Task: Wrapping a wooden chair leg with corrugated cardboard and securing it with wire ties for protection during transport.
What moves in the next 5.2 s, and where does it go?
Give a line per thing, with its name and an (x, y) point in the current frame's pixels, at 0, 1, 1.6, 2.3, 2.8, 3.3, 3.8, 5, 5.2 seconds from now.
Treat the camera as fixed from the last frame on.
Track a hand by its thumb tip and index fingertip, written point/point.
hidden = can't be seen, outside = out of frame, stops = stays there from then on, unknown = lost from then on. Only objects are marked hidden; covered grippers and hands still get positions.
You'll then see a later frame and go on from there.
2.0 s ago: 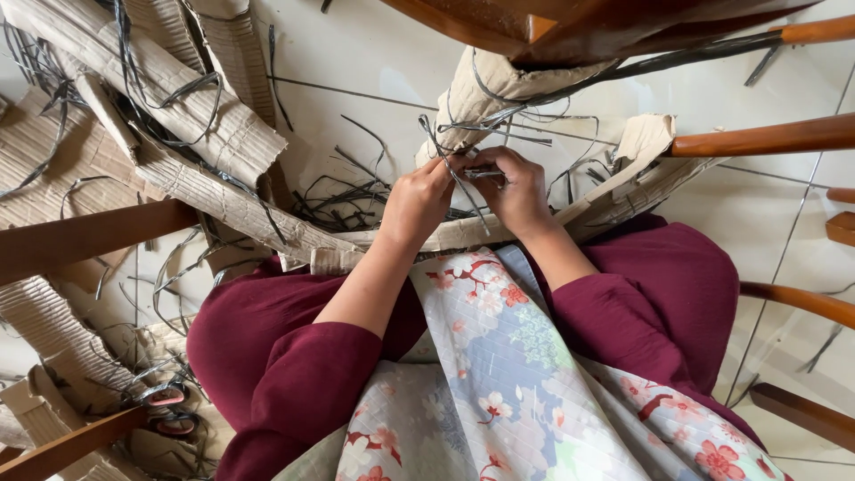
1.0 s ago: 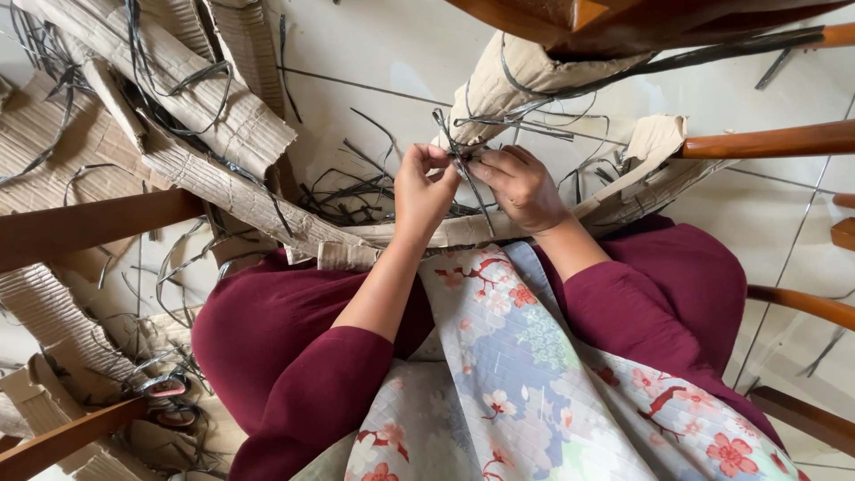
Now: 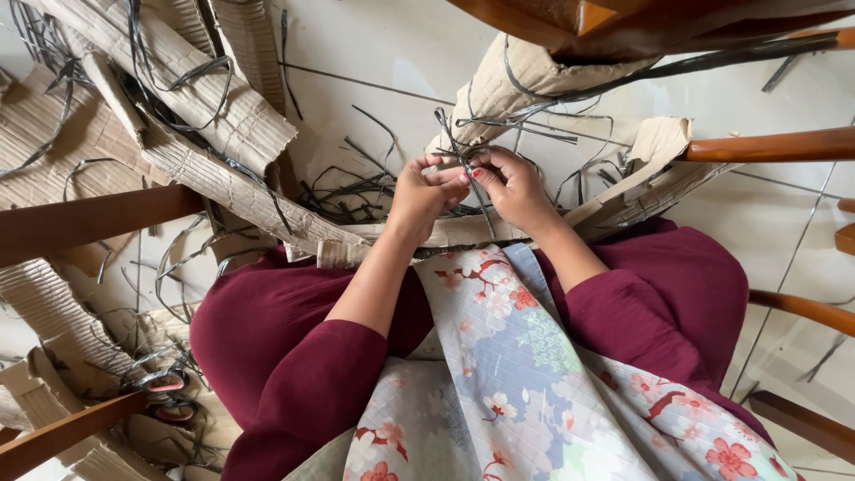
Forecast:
wooden chair with cardboard-wrapped legs: (628, 24) (628, 24) (628, 24) outside outside outside outside outside outside
black plastic tie string: (461, 156) (460, 156) (455, 158) (435, 161) (391, 156) (245, 114) (140, 155) stops
left hand: (467, 175)/(439, 162) (433, 167)/(412, 155) (435, 164)/(420, 151) (492, 157)/(456, 117) (458, 143)/(439, 114) (345, 101)/(333, 76) (392, 98)/(329, 83) (502, 133)/outside (504, 165)/outside
right hand: (475, 166)/(472, 168) (511, 138)/(518, 141) (495, 154)/(493, 169) (538, 132)/(550, 118) (709, 31)/outside (464, 77)/outside (553, 96)/(556, 15) outside outside

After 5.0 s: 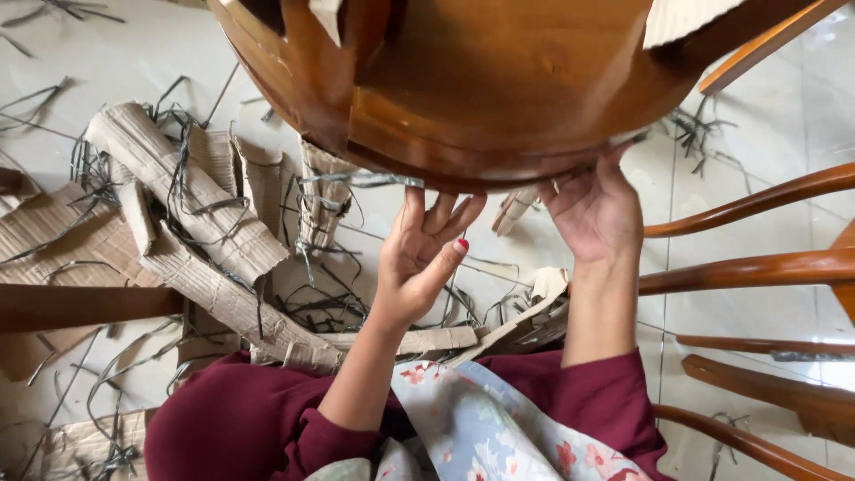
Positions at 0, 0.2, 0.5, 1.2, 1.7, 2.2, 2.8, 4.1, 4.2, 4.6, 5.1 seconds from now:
wooden chair with cardboard-wrapped legs: (494, 67) (506, 71) (519, 71) (473, 31) (473, 38) (487, 43) (449, 25) (475, 71) (482, 73) (519, 84) (528, 65)
left hand: (461, 246)/(417, 166) (464, 259)/(420, 175) (451, 260)/(401, 165) (342, 143)/(248, 42) (457, 204)/(353, 148) (472, 232)/(388, 147) (395, 203)/(291, 107) (402, 227)/(302, 127) (402, 228)/(304, 128) (408, 223)/(318, 127) (391, 185)/(303, 91)
right hand: (616, 152)/(580, 147) (629, 180)/(597, 167) (630, 201)/(587, 182) (471, 164)/(450, 146) (487, 258)/(501, 249) (514, 249)/(520, 233) (527, 157)/(492, 131) (642, 160)/(594, 122) (647, 167)/(600, 125) (654, 214)/(619, 168) (630, 179)/(595, 141)

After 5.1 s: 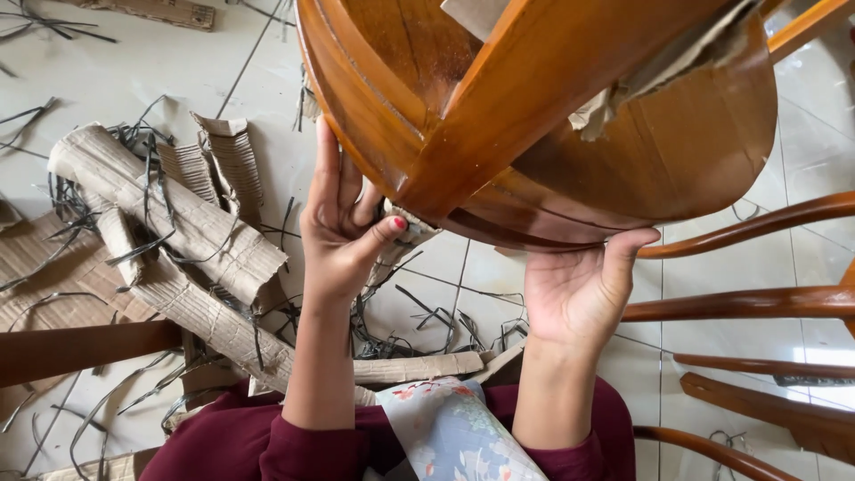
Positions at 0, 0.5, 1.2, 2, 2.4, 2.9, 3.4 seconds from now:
wooden chair with cardboard-wrapped legs: (541, 100) (517, 81) (535, 84) (540, 101) (539, 95) (545, 95) (535, 109)
left hand: (405, 221)/(315, 126) (376, 186)/(307, 100) (510, 279)/(460, 204) (442, 257)/(403, 232) (419, 184)/(390, 134) (394, 171)/(319, 106) (350, 140)/(301, 90)
right hand: (657, 223)/(616, 181) (613, 204)/(584, 158) (689, 174)/(628, 154) (600, 258)/(577, 220) (543, 227)/(547, 196) (442, 294)/(476, 266) (434, 300)/(451, 280)

